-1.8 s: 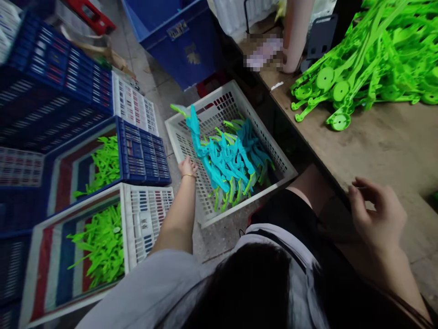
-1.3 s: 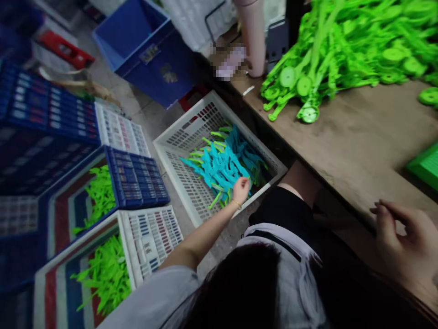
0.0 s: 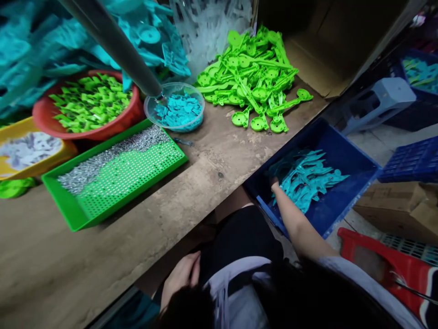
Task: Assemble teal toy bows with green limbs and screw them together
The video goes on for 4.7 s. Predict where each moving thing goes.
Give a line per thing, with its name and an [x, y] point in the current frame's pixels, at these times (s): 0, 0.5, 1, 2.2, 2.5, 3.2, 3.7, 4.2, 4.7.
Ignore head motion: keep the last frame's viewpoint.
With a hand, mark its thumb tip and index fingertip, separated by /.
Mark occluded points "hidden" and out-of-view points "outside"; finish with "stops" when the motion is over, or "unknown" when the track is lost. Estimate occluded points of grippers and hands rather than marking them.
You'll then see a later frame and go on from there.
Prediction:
teal bow half shell: hidden [322, 154] [322, 150] [43, 268] [75, 293] [124, 253] [126, 259] [139, 247] [152, 230]
thin red wire with LEDs: hidden hidden hidden hidden hidden hidden [108, 249] [114, 235] [77, 259]
left hand: [197, 261]/[203, 253] [214, 248]/[221, 241] [216, 249]/[224, 243] [56, 298]/[45, 303] [78, 318]/[75, 269] [96, 272]/[116, 256] [112, 262]/[130, 239] [80, 258]/[106, 244] [3, 320]/[23, 309]

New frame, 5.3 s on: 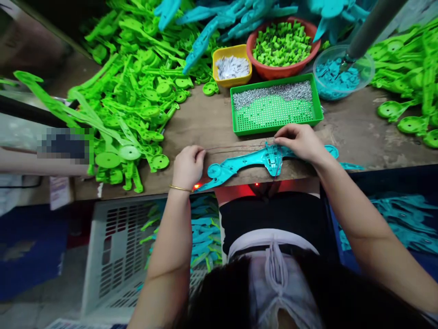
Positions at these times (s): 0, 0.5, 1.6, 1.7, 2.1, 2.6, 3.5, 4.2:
teal bow half shell: [272, 159] [275, 160] [275, 168] [277, 164] [273, 131] [254, 179] [261, 186] [264, 167]
thin red wire with LEDs: [236, 147] [239, 145] [229, 150] [229, 153] hidden hidden hidden hidden
left hand: [205, 152]/[206, 155] [204, 150]/[205, 154] [201, 150]/[204, 147] [200, 151]/[202, 148] [219, 183]/[222, 175] [268, 157]/[270, 158] [242, 147]/[242, 152] unknown
right hand: [275, 140]/[275, 140] [286, 154]/[290, 157] [307, 165]/[306, 154] [309, 163]/[308, 152] [299, 156]/[290, 139] [296, 163]/[286, 153] [291, 191]/[282, 179] [282, 152]/[277, 149]

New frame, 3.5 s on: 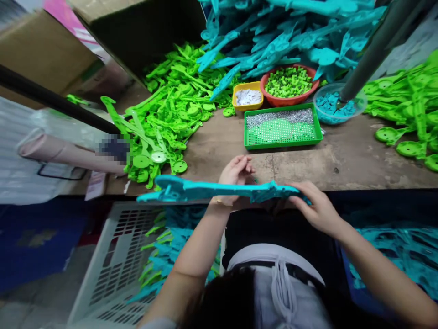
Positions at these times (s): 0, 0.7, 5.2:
teal bow half shell: [264, 192] [268, 178] [269, 169]
right hand: [290, 199]/[283, 188] [285, 165]/[280, 162] unknown

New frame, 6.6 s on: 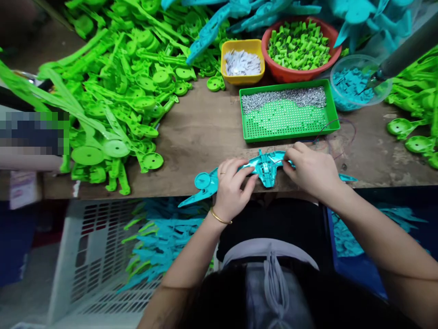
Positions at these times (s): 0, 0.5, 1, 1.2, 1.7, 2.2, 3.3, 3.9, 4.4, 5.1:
thin red wire with LEDs: [328, 146] [326, 147] [325, 147] [324, 147] [325, 149] [326, 149] [320, 142] [317, 141] [310, 145] [316, 142]
left hand: [256, 175]/[255, 171] [259, 174]/[261, 174] [253, 174]/[256, 173] [254, 175]/[256, 173] [255, 175]/[256, 174] [255, 175]/[256, 174] [234, 164]/[236, 166] [234, 165]/[236, 167] [235, 165]/[237, 167] [225, 159]/[227, 159]
right hand: [284, 160]/[287, 162] [279, 163]/[282, 165] [272, 164]/[275, 166] [277, 160]/[278, 162] [275, 163]/[277, 165] [272, 164]/[274, 166] [273, 170]/[268, 168] [272, 172]/[270, 170] [268, 166]/[273, 170] [280, 168]/[279, 166]

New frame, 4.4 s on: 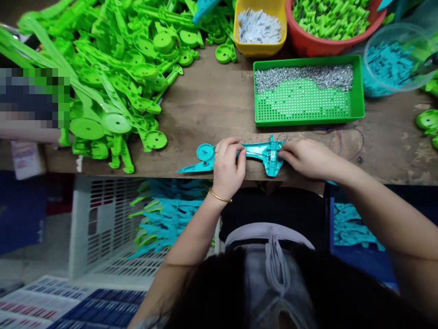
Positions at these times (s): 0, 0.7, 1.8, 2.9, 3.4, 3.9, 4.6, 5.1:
teal bow half shell: [272, 156] [272, 148] [278, 150] [277, 151] [308, 147] [314, 151] [293, 168] [289, 161]
thin red wire with LEDs: [328, 133] [338, 130] [351, 127] [253, 144] [240, 145] [304, 137] [329, 148] [330, 140]
left hand: [244, 151]/[245, 153] [234, 143]/[235, 143] [270, 155]/[274, 154] [182, 135]/[181, 135] [167, 144]/[166, 144] [277, 167]/[284, 149] [257, 171]/[267, 165] [261, 163]/[265, 156]
right hand: [279, 153]/[283, 159] [292, 157]/[290, 155] [293, 157]/[291, 159] [332, 169]/[343, 159] [377, 165]/[374, 157] [383, 172]/[387, 161] [405, 170]/[397, 175] [404, 151]/[404, 157]

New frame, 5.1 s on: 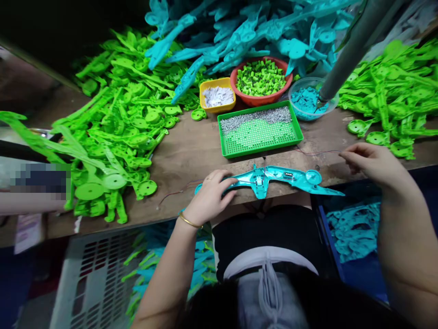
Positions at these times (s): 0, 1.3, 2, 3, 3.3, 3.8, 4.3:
teal bow half shell: [259, 181] [260, 182] [264, 170] [269, 166] [275, 166] [270, 164] [262, 163]
thin red wire with LEDs: [287, 157] [279, 164] [216, 174] [245, 167] [250, 167] [248, 165] hidden
green bow limb with round hub: [143, 183] [143, 183] [143, 183] [137, 179] [201, 173] [205, 172] [203, 181]
left hand: [234, 189]/[239, 182] [239, 192]/[236, 178] [202, 213]/[202, 205] [146, 186]/[144, 169] [227, 186]/[222, 167] [226, 188]/[224, 168] [225, 197]/[221, 183]
right hand: [340, 154]/[344, 157] [367, 131]/[370, 123] [228, 177]/[227, 173] [253, 167]/[252, 166] [252, 171]/[252, 168] [255, 169]/[253, 168] [243, 174]/[241, 173]

